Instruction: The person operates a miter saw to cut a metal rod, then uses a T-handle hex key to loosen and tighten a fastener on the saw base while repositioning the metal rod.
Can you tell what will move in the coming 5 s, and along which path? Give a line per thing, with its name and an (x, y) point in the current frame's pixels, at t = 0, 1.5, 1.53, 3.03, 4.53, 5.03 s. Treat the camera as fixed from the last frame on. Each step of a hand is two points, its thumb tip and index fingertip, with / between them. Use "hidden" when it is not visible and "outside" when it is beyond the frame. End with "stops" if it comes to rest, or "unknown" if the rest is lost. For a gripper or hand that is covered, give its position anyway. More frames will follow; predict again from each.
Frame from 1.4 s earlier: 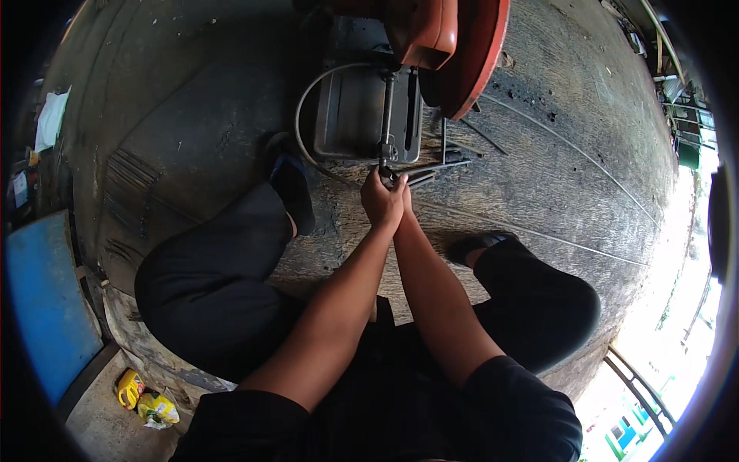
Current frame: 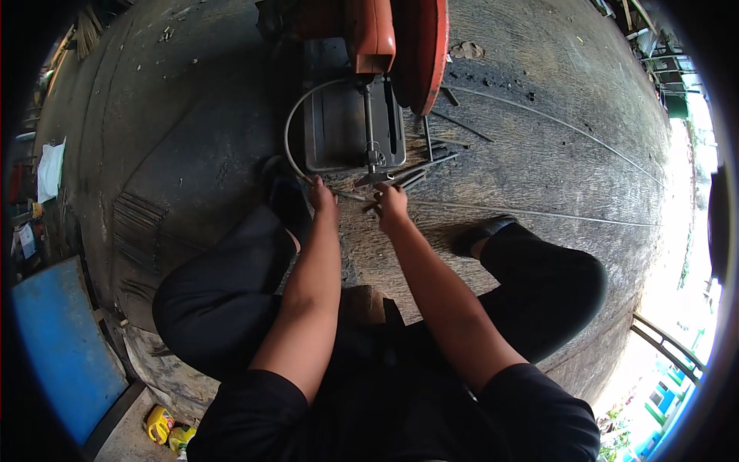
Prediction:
long metal rod with hooked end: (286, 136) (279, 136) (280, 136) (273, 144) (277, 131) (277, 129)
long straight metal rod: (554, 120) (554, 120) (554, 120) (554, 120) (533, 112) (556, 128)
left hand: (312, 181)/(320, 179) (298, 182)/(312, 184) (299, 182)/(313, 183) (302, 183)/(317, 184) (290, 195)/(301, 198) (291, 194)/(302, 195)
right hand: (379, 185)/(378, 182) (351, 210)/(355, 205) (361, 202)/(366, 195) (355, 214)/(350, 212) (476, 98)/(471, 95) (492, 93)/(488, 87)

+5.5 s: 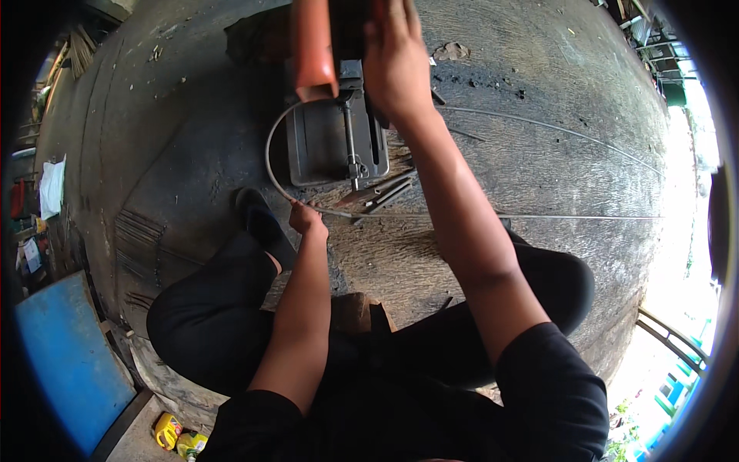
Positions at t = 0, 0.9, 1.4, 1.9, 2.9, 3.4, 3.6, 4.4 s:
long metal rod with hooked end: (267, 152) (261, 149) (261, 134) (233, 101) (238, 142) (271, 144) (280, 128) (287, 111)
red chop saw head: (341, 40) outside stops
left hand: (291, 200)/(305, 200) (290, 197)/(305, 197) (280, 172)/(297, 178) (252, 100)/(269, 108) (231, 143)/(228, 150) (266, 147)/(255, 164) (272, 132)/(259, 152) (279, 114)/(264, 132)
right hand: (377, 21)/outside outside (426, 215)/(426, 209) (465, 164)/(465, 159) (478, 156)/(479, 151) (433, 135)/(431, 132) (426, 119)/(426, 116) (384, 118)/(387, 108)

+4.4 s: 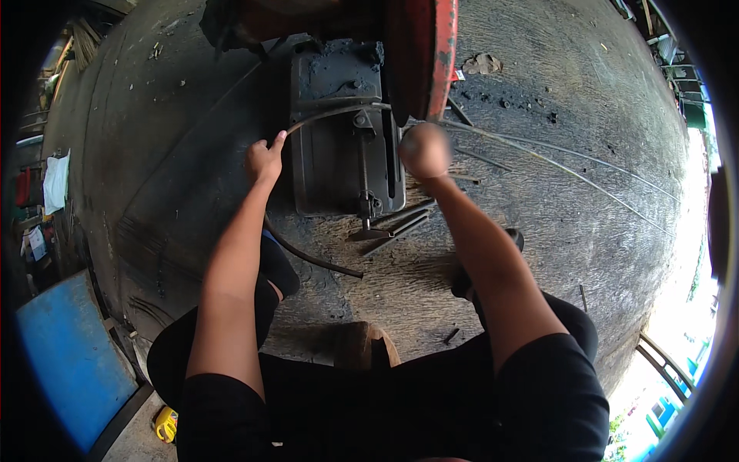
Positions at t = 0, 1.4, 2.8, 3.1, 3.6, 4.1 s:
long metal rod with hooked end: (293, 128) (293, 134) (283, 141) (283, 141) (281, 142) (287, 140)
left hand: (283, 133)/(267, 150) (279, 141)/(268, 150) (270, 147)/(272, 161) (269, 148)/(271, 163) (266, 151)/(265, 164) (275, 149)/(268, 161)
right hand: (402, 144)/(407, 131) (447, 126)/(444, 126) (445, 125)/(441, 120) (446, 127)/(441, 119) (443, 126)/(440, 121) (446, 126)/(448, 127)

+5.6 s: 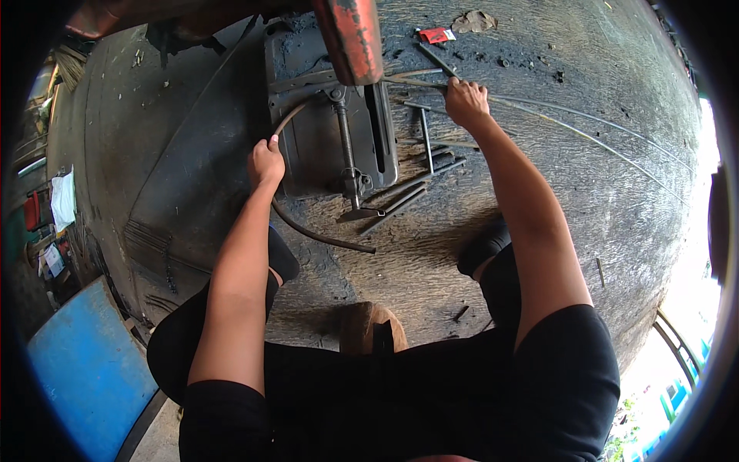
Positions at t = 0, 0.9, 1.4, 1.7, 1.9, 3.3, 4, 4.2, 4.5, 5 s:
left hand: (273, 135)/(269, 147) (272, 132)/(267, 143) (270, 131)/(265, 143) (270, 132)/(265, 144) (270, 132)/(266, 143) (271, 131)/(267, 143) (272, 131)/(269, 143) (272, 129)/(268, 140) (276, 124)/(272, 133) (277, 123)/(273, 133)
right hand: (448, 91)/(455, 88) (446, 90)/(453, 87) (447, 87)/(451, 84) (447, 87)/(450, 84) (448, 86)/(451, 84) (447, 86)/(452, 86) (452, 90)/(454, 82) (450, 96)/(453, 78) (415, 182)/(412, 174) (369, 212)/(363, 210)

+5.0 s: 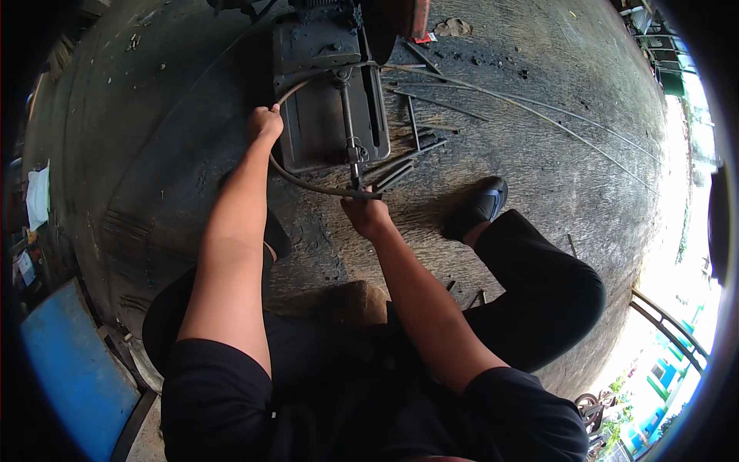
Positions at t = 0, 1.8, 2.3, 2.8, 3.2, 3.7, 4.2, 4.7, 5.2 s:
long metal rod with hooked end: (284, 97) (272, 103) (286, 100) (283, 102) (283, 107) (270, 126) stops
left hand: (276, 105)/(270, 115) (262, 114)/(257, 127) (278, 108)/(272, 121) (279, 110)/(271, 120) (282, 124)/(270, 124) (342, 168)/(329, 171) (355, 180)/(345, 185) (358, 154)/(354, 158) (348, 185)/(335, 174)
right hand: (361, 188)/(355, 187) (336, 194)/(348, 192) (356, 186)/(374, 171) (353, 188)/(349, 191) (394, 161)/(392, 159) (366, 178)/(367, 173) (373, 179)/(375, 170) (357, 186)/(358, 175) (376, 185)/(374, 176)

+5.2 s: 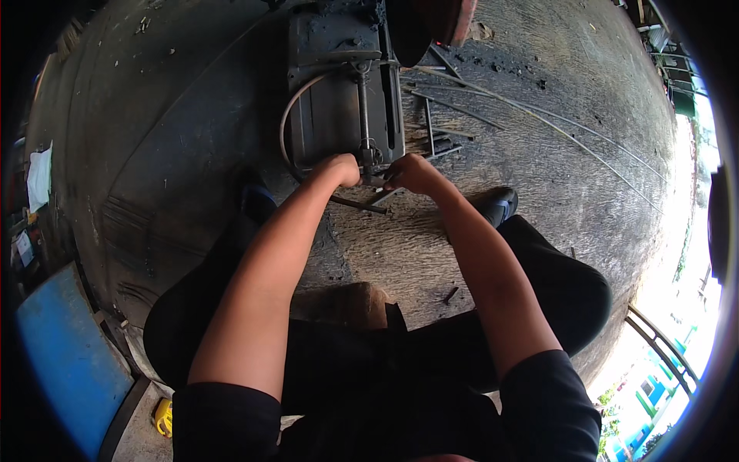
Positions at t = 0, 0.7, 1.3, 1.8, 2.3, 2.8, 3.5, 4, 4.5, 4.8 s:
left hand: (362, 185)/(349, 172) (376, 170)/(370, 179) (358, 185)/(352, 179) (377, 180)/(378, 186) (349, 180)/(346, 174) (352, 183)/(338, 179) (352, 180)/(348, 183) (369, 186)/(352, 178) (371, 180)/(355, 175) (365, 173)/(358, 174)
right hand: (390, 187)/(389, 177) (370, 182)/(368, 174) (387, 179)/(387, 170) (379, 190)/(375, 178) (370, 186)/(367, 181) (389, 187)/(388, 174) (364, 180)/(370, 172) (386, 180)/(384, 174) (390, 176)/(392, 170) (387, 174)/(387, 168)

